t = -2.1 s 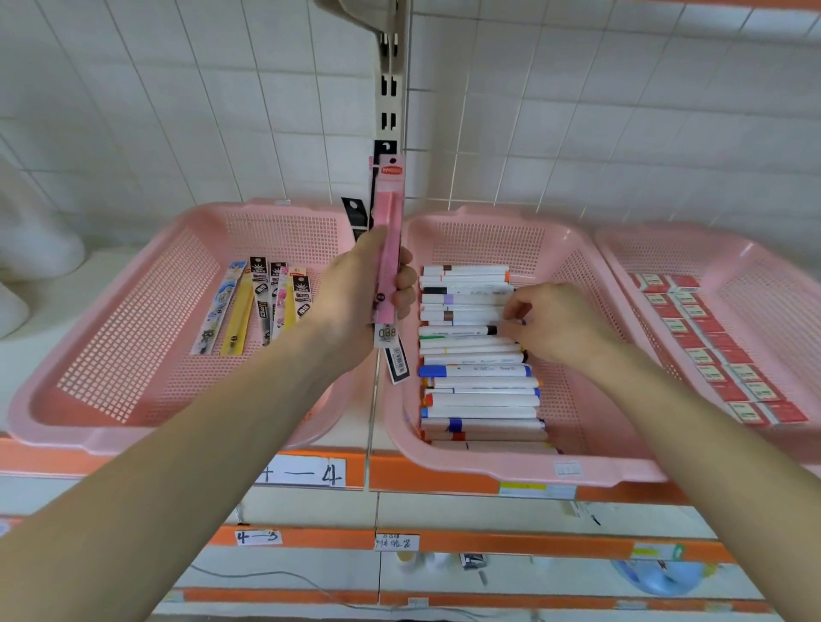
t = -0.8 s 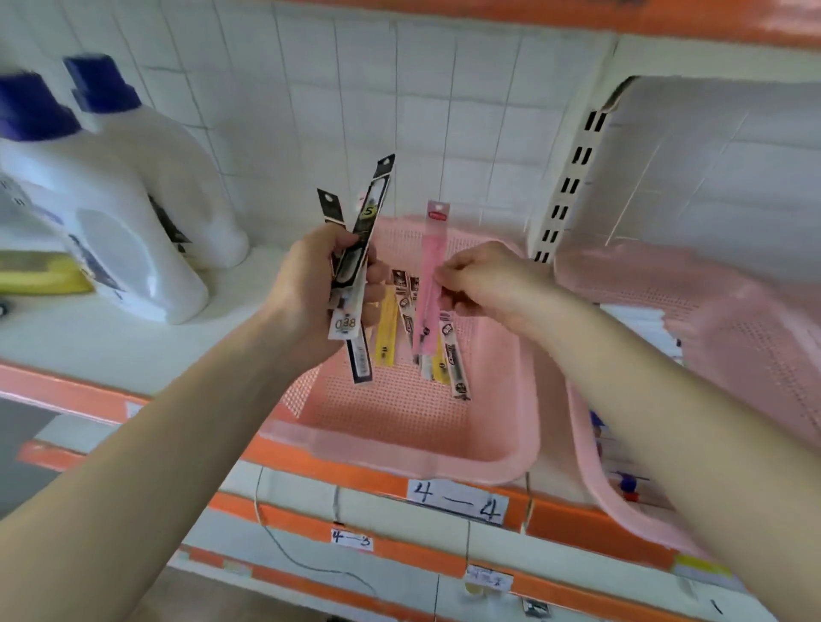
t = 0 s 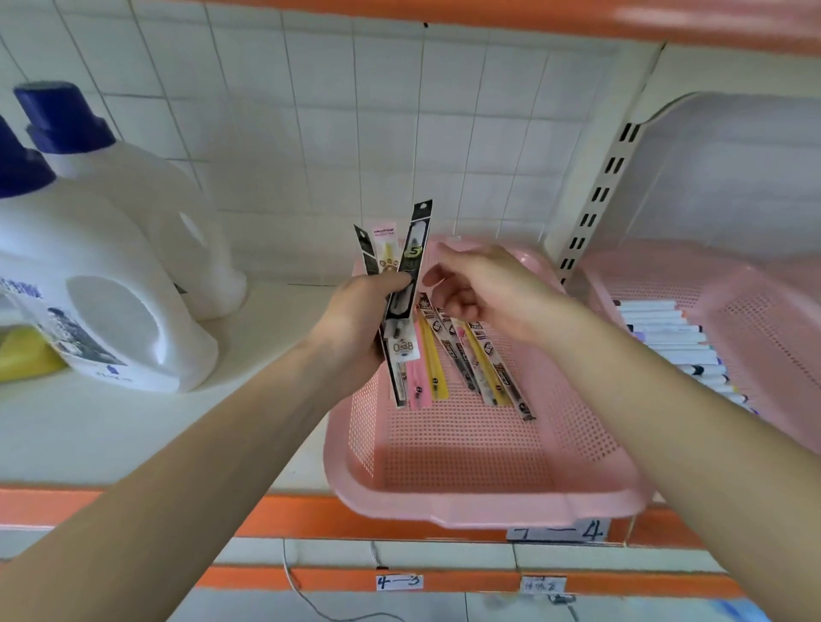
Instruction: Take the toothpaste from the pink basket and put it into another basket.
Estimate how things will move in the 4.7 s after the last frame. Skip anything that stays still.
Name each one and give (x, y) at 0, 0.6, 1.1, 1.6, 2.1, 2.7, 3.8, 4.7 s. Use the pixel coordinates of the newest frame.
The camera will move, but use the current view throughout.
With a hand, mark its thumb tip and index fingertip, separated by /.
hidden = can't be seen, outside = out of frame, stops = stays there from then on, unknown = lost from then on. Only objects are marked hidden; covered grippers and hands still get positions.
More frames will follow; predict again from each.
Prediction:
black refill packet marked 5: (408, 276) (453, 297) (467, 275) (510, 356) (529, 378) stops
pink floral refill packet: hidden hidden (447, 285) (451, 292) (462, 297) (457, 300) (482, 308) (487, 366)
white cartoon refill packet: (386, 250) (433, 258) (418, 285) (419, 292) (429, 294) (419, 294) (417, 311) (434, 309)
black refill packet with barcode: (384, 318) (417, 335) (420, 337) (419, 339) (424, 340) (412, 334) (406, 335) (405, 332)
left hand: (409, 285)/(430, 288) (445, 287)/(463, 305) (453, 289)/(472, 291) (452, 292)/(477, 293) (462, 297)/(485, 299) (453, 298)/(482, 298) (429, 288)/(443, 313) (443, 303)/(447, 314)
right hand: (430, 253)/(427, 284) (458, 290)/(457, 295) (473, 286)/(468, 288) (541, 355)/(530, 346) (533, 435)/(464, 350) (473, 404)/(469, 362) (478, 320)/(480, 333) (442, 315)/(448, 341)

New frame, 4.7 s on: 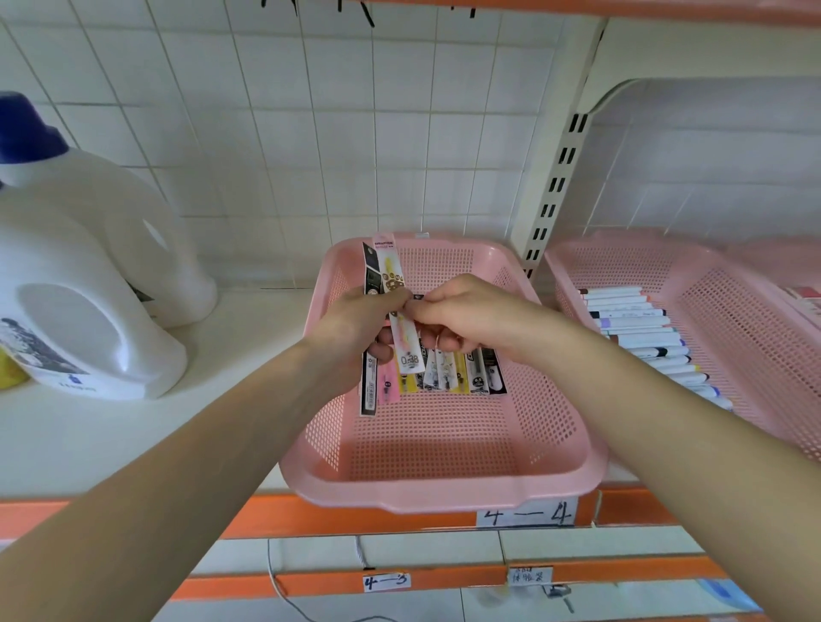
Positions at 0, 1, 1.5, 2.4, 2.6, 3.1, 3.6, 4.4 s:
pink floral refill packet: (446, 365) (446, 365) (446, 365) (446, 365) (446, 365) (436, 316) (440, 336) (449, 343)
white cartoon refill packet: (398, 304) (423, 338) (423, 338) (429, 346) (429, 343) (425, 340) (428, 343) hidden
black refill packet with barcode: (371, 328) (372, 329) (399, 319) (410, 338) (410, 339) (406, 338) (410, 326) hidden
left hand: (405, 298)/(411, 308) (370, 321)/(373, 312) (391, 309)/(402, 297) (404, 391)/(409, 352) (406, 405)/(412, 350) (423, 399)/(424, 337) (428, 391)/(428, 352) (462, 341)/(443, 319)
right hand: (402, 308)/(409, 333) (440, 348)/(440, 354) (441, 327)/(451, 340) (447, 431)/(429, 369) (455, 404)/(428, 360) (466, 410)/(434, 350) (460, 400)/(455, 369) (490, 335)/(487, 309)

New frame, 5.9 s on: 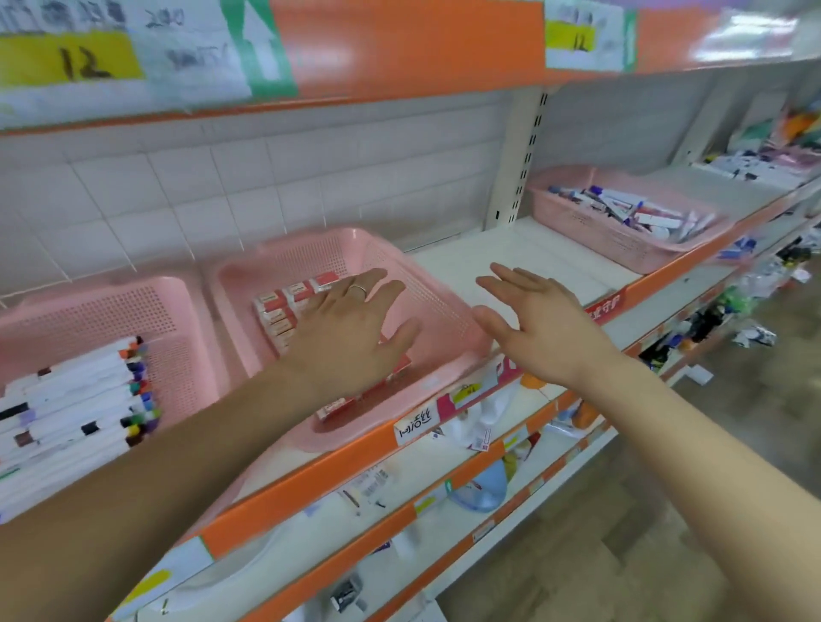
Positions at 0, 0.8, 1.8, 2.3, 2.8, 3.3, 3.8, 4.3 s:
white marker with blue band: hidden hidden (631, 204) (631, 204) (633, 201) (630, 185) (628, 171) (633, 171)
white marker with teal end: hidden hidden (656, 223) (656, 223) (651, 211) (649, 193) (649, 184) hidden
green-topped refill packet: hidden hidden (612, 206) (612, 202) (611, 199) (611, 195) (619, 180) (628, 171)
black-and-white leaf-logo refill packet: hidden hidden hidden hidden hidden (614, 220) (612, 198) (612, 201)
left hand: (417, 323)/(400, 287) (691, 261)/(640, 242) (637, 223)/(618, 227) (618, 231)/(613, 234) (633, 234)/(596, 229) (605, 209)/(590, 211) (609, 190)/(601, 195) (616, 178)/(612, 196)
right hand: (477, 308)/(477, 276) (717, 258)/(695, 237) (643, 216)/(656, 219) (617, 224)/(623, 222) (617, 221)/(630, 226) (615, 205)/(618, 208) (614, 191)/(610, 200) (619, 191)/(614, 190)

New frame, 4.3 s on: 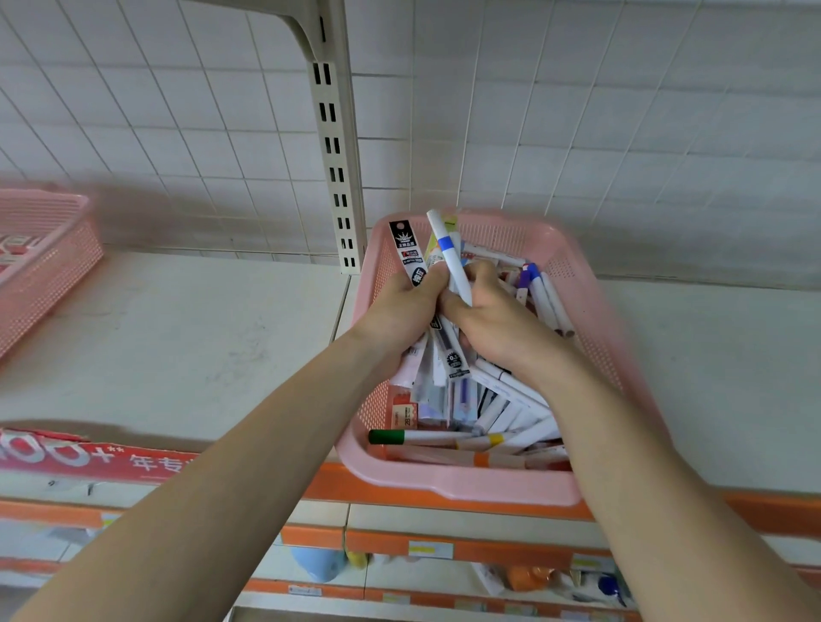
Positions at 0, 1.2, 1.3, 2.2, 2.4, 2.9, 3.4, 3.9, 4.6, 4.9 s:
white marker with blue band: (450, 258) (191, 322) (62, 355) outside outside outside outside outside hidden hidden
white marker with teal end: hidden (72, 365) outside outside outside outside outside outside outside outside
white marker with yellow band: hidden (149, 412) (19, 448) outside outside outside outside outside outside outside
pale pink refill packet: (409, 362) (129, 442) outside outside outside outside outside outside outside outside
green-topped refill packet: (444, 254) (77, 285) outside outside outside outside outside outside outside outside
black-and-white leaf-logo refill packet: (428, 299) (137, 335) (2, 367) outside outside outside outside outside outside outside
left hand: (444, 260)/(450, 291) (149, 283)/(152, 325) (18, 312)/(15, 359) outside outside outside outside outside outside outside
right hand: (439, 286)/(449, 280) (232, 307)/(214, 349) (115, 336)/(105, 374) outside outside outside outside outside outside outside

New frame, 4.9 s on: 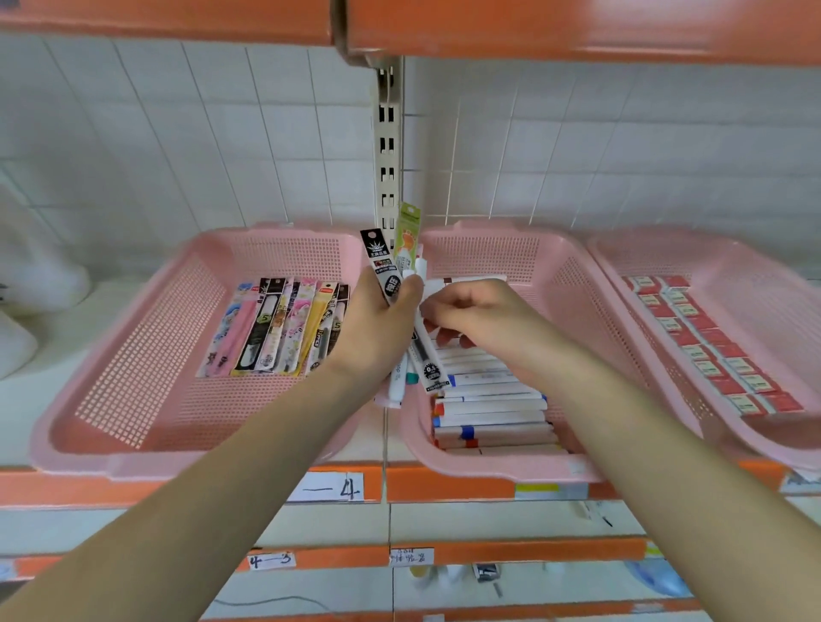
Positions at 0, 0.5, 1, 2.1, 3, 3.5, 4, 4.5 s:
white marker with teal end: (416, 319) (421, 326) (462, 318) hidden hidden hidden hidden hidden
white marker with yellow band: (399, 367) (407, 371) (415, 351) (447, 349) (494, 332) (477, 360) stops
pale pink refill packet: (385, 390) (393, 401) (407, 412) (446, 420) (420, 408) (411, 420) (372, 422) (236, 304)
blue patterned refill packet: hidden hidden hidden hidden hidden hidden (389, 288) (242, 272)
green-topped refill packet: (404, 254) (406, 259) (403, 258) (430, 254) (391, 259) (392, 265) (368, 262) (223, 248)
black-and-white leaf-logo refill packet: (404, 310) (410, 318) (409, 319) (433, 325) (396, 318) (392, 331) (362, 325) (215, 311)
left hand: (411, 267)/(408, 279) (410, 275)/(405, 279) (412, 279)/(404, 296) (440, 278)/(438, 287) (396, 285)/(398, 289) (393, 295)/(398, 300) (372, 282)/(369, 304) (215, 278)/(236, 285)
right hand: (425, 309)/(418, 317) (422, 323)/(417, 328) (465, 317)/(455, 326) (447, 308)/(455, 328) (472, 319)/(466, 322) (467, 364)/(462, 350) (390, 297)/(391, 315) (258, 294)/(258, 306)

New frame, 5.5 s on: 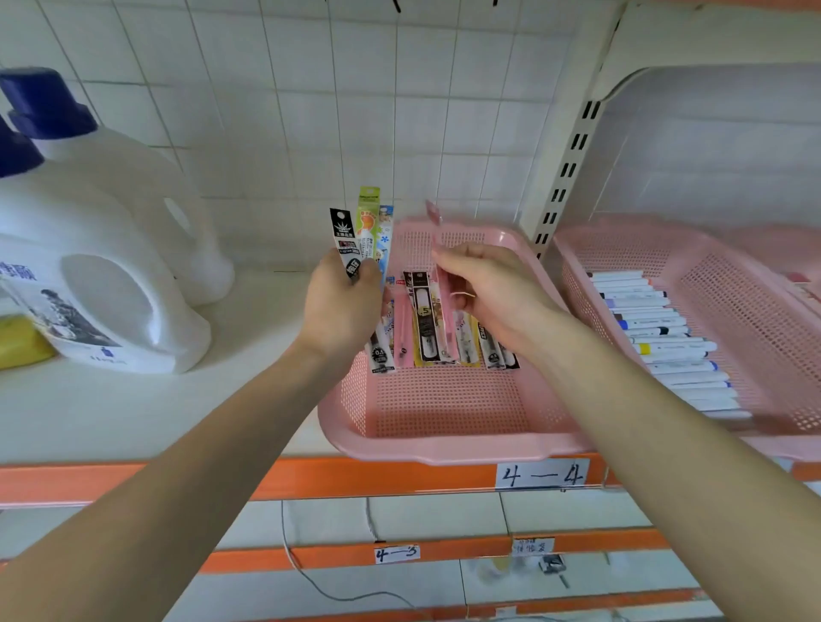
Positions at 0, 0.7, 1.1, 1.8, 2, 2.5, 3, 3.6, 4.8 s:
pale pink refill packet: (443, 276) (394, 324) (403, 326) stops
blue patterned refill packet: (384, 263) (368, 262) (387, 257) (447, 274) (439, 290) (423, 315) (433, 311) stops
green-topped refill packet: (367, 240) (356, 231) (370, 228) (385, 239) (385, 240) (412, 248) (434, 250) (484, 273) (482, 297)
black-and-white leaf-logo refill packet: (362, 291) (345, 285) (362, 282) (373, 288) (372, 289) (395, 295) (412, 293) (431, 315) (430, 312)
left hand: (360, 263)/(370, 271) (351, 256)/(349, 280) (365, 249)/(369, 264) (377, 262)/(387, 268) (376, 262)/(386, 270) (401, 269)/(408, 264) (426, 258)/(444, 266) (428, 297)/(433, 301) (424, 374)/(433, 332)
right hand: (428, 256)/(436, 269) (402, 314)/(392, 320) (395, 252)/(390, 264) (438, 269)/(440, 272) (426, 270)/(432, 284) (434, 306)/(431, 312) (427, 253)/(425, 261) (471, 276)/(483, 292) (503, 366)/(483, 337)

